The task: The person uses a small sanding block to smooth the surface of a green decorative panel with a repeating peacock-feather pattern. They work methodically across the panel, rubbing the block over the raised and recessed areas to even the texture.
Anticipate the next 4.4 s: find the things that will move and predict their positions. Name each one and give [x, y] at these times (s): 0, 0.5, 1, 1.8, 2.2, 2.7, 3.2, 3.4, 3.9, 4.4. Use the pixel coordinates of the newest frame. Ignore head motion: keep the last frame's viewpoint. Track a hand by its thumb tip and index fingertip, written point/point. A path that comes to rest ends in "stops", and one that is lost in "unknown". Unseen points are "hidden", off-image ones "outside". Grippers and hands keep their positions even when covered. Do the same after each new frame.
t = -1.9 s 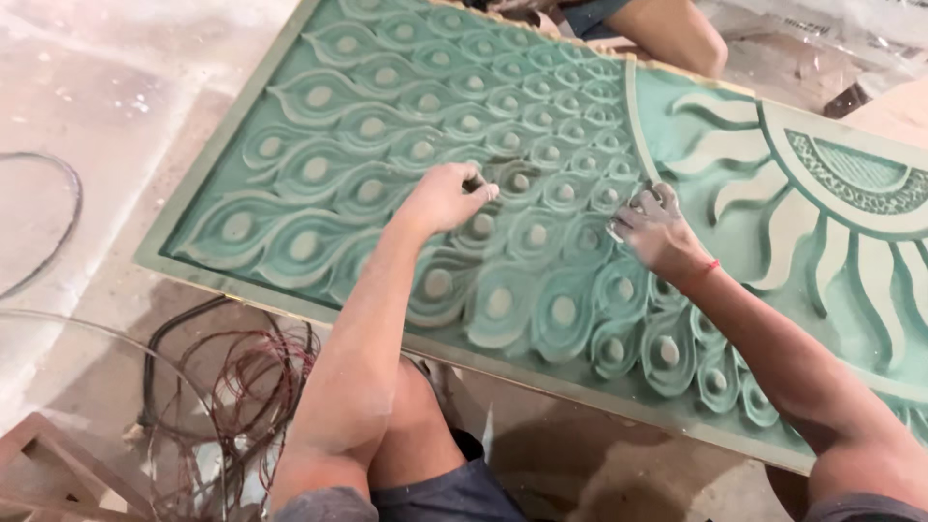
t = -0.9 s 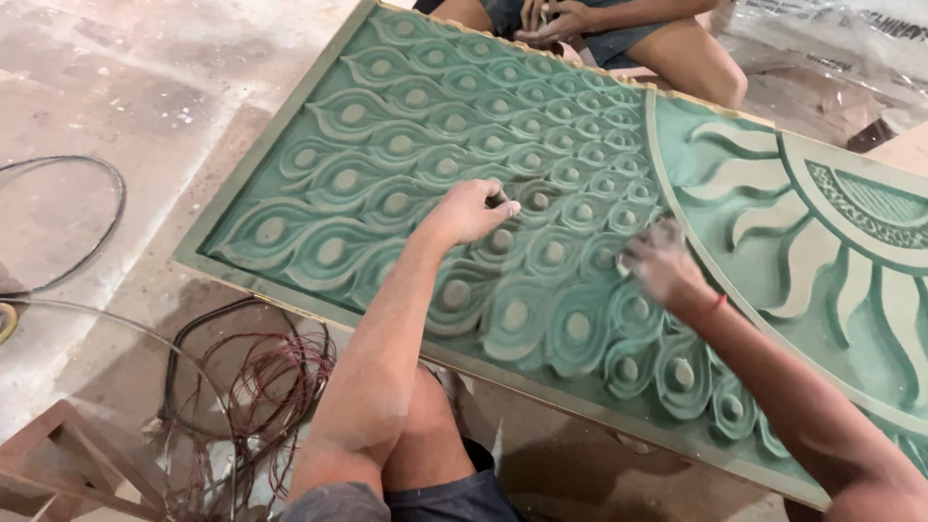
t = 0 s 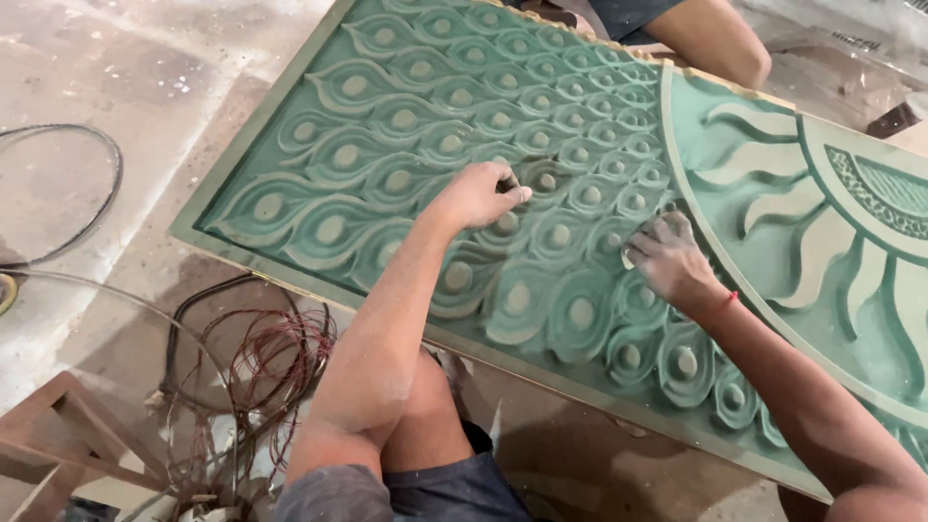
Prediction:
small folded pale sandpaper block: [628, 255] [643, 245] [636, 248] [614, 270] [611, 270] [631, 270] [639, 262] [641, 239] [624, 232] [611, 237]
left hand: [527, 194]/[510, 193] [521, 200]/[501, 195] [515, 204]/[500, 204] [530, 206]/[511, 202] [535, 210]/[516, 205] [537, 219]/[517, 214] [539, 219]/[521, 215] [535, 221]/[513, 218] stops
right hand: [651, 259]/[637, 245] [653, 249]/[640, 239] [638, 252]/[633, 246] [620, 266]/[617, 267] [616, 264]/[618, 266] [646, 272]/[628, 270] [648, 259]/[636, 258] [658, 239]/[643, 240] [640, 231]/[629, 230] [622, 238]/[606, 235]

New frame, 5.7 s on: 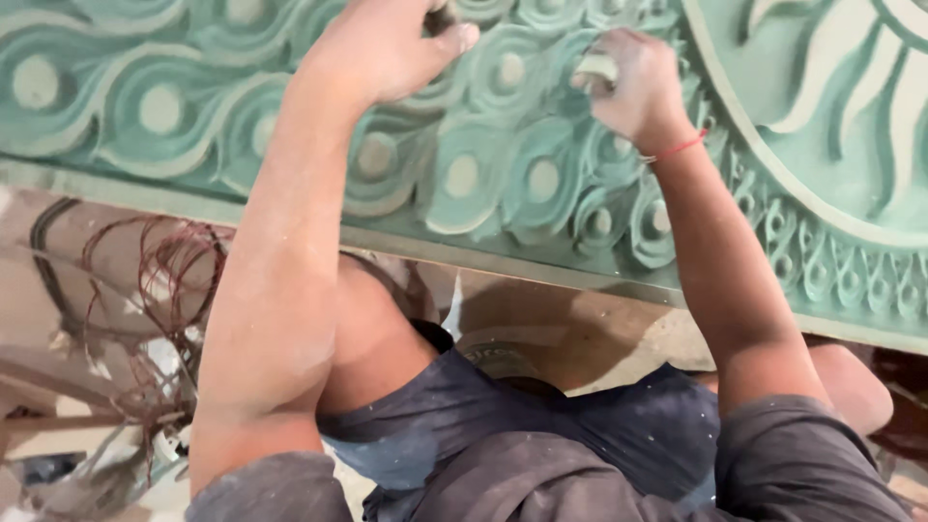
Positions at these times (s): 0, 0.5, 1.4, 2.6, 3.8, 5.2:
small folded pale sandpaper block: [594, 68] [583, 78] [587, 84] [576, 72] [599, 62] [597, 48]
left hand: [473, 36]/[445, 18] [454, 40]/[432, 36] [441, 28]/[415, 27] [447, 32]/[421, 34] [447, 30]/[419, 32] [429, 20]/[406, 17]
right hand: [591, 79]/[596, 59] [572, 90]/[580, 72] [576, 87]/[583, 65] [581, 81]/[583, 63] [576, 72]/[597, 62] [575, 56]/[598, 50]

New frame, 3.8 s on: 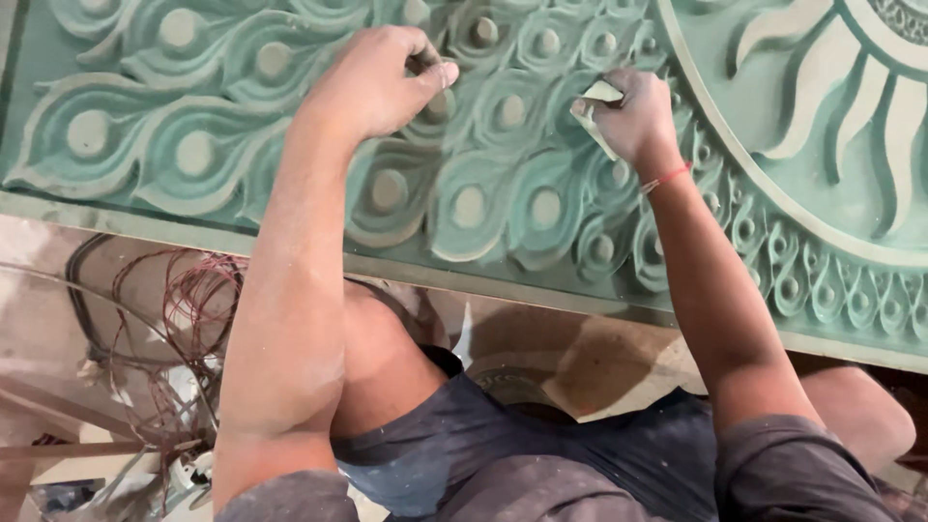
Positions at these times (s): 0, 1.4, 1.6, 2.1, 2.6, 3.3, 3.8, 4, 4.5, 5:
small folded pale sandpaper block: [599, 97] [596, 85] [597, 103] [593, 101] [576, 126] [576, 135] [584, 103] [575, 110] [563, 114] [605, 117]
left hand: [453, 75]/[428, 77] [437, 66]/[416, 64] [431, 68]/[411, 65] [430, 70]/[408, 66] [436, 70]/[414, 70] [432, 68]/[410, 65] [434, 71]/[411, 71] [432, 76]/[409, 77] [441, 82]/[418, 82] [448, 79]/[425, 79]
right hand: [577, 108]/[596, 97] [575, 93]/[597, 86] [573, 106]/[595, 99] [606, 117]/[584, 105] [605, 142]/[580, 121] [614, 152]/[588, 132] [602, 115]/[583, 101] [609, 119]/[586, 102] [589, 124]/[567, 110] [620, 127]/[606, 130]

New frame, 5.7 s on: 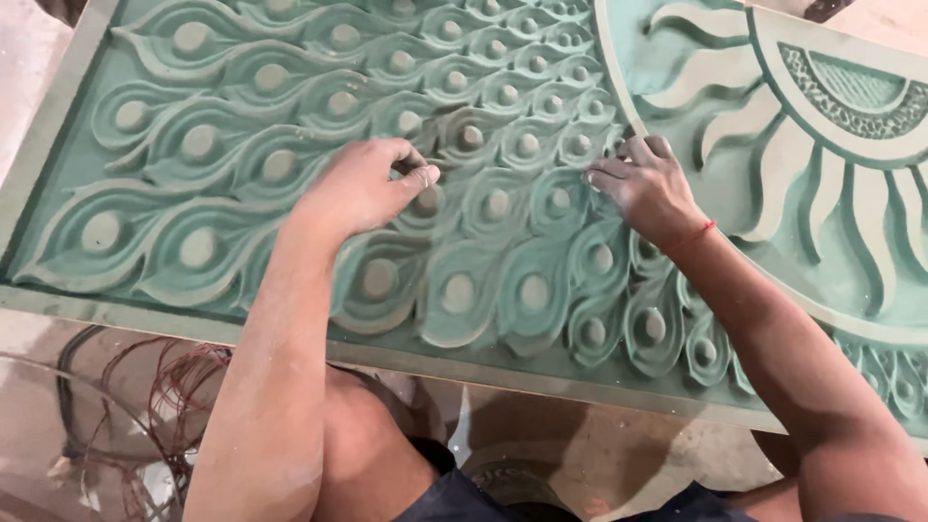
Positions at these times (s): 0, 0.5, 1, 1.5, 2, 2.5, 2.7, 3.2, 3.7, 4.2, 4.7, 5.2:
small folded pale sandpaper block: [593, 180] [591, 164] [580, 165] [591, 156] [651, 129] [634, 189] [617, 226] [618, 210] [584, 226] [591, 191] [603, 176] [602, 126]
right hand: [612, 182]/[594, 175] [592, 169]/[578, 155] [582, 172]/[582, 158] [575, 171]/[574, 152] [662, 130]/[648, 131] [648, 197]/[635, 194] [638, 227]/[621, 220] [630, 227]/[610, 218] [605, 236]/[589, 226] [608, 196]/[588, 186] [612, 184]/[594, 177] [626, 129]/[603, 125]

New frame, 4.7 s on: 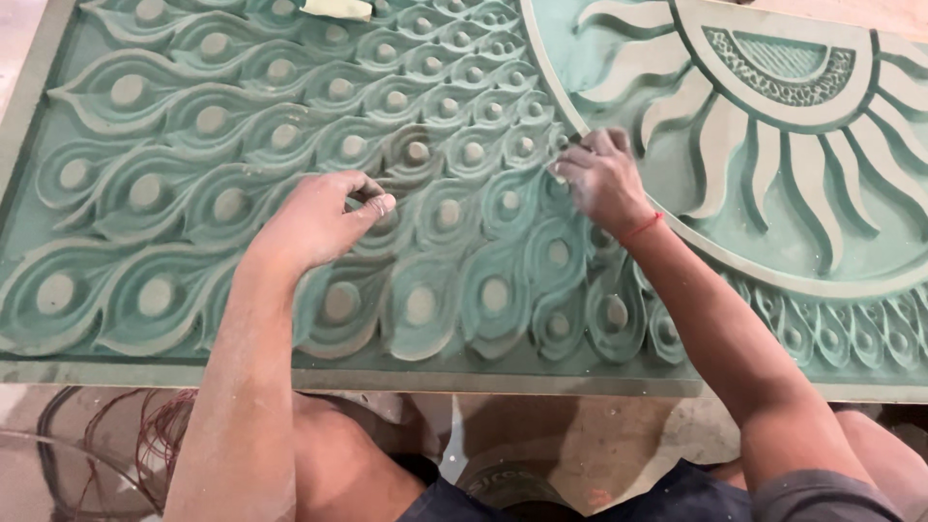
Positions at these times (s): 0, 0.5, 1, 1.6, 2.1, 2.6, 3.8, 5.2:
small folded pale sandpaper block: [558, 173] [551, 124] [562, 135] [545, 158] [542, 154] [521, 158] [563, 151] [562, 119]
left hand: [391, 206]/[378, 202] [401, 206]/[388, 202] [400, 207]/[386, 205] [406, 207]/[390, 204] [402, 203]/[387, 196] [415, 202]/[397, 194] [418, 217]/[404, 207] [405, 204]/[391, 198]
right hand: [569, 179]/[550, 174] [575, 125]/[553, 123] [566, 142]/[553, 136] [561, 171]/[544, 165] [544, 161]/[529, 157] [541, 165]/[525, 163] [571, 155]/[558, 154] [564, 129]/[561, 124]

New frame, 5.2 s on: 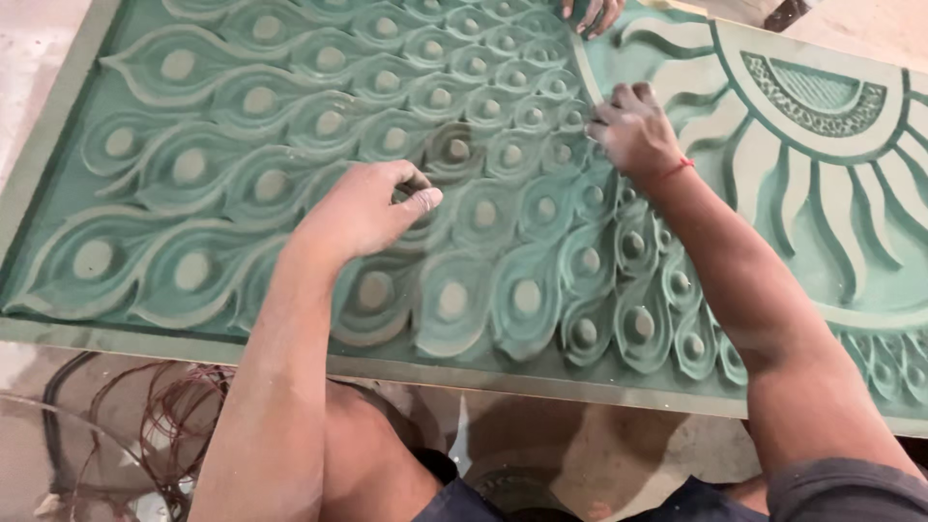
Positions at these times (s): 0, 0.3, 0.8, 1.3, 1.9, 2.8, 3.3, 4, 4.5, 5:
small folded pale sandpaper block: [593, 130] [577, 160] [556, 140] [589, 121] [560, 141] [572, 132] [564, 133] [551, 132] [546, 158] [575, 157]
right hand: [594, 141]/[591, 136] [590, 168]/[577, 160] [574, 153]/[556, 141] [594, 120]/[590, 112] [549, 151]/[562, 128] [570, 137]/[571, 129] [567, 130]/[558, 131] [561, 142]/[550, 132] [555, 157]/[551, 150] [594, 163]/[575, 155]

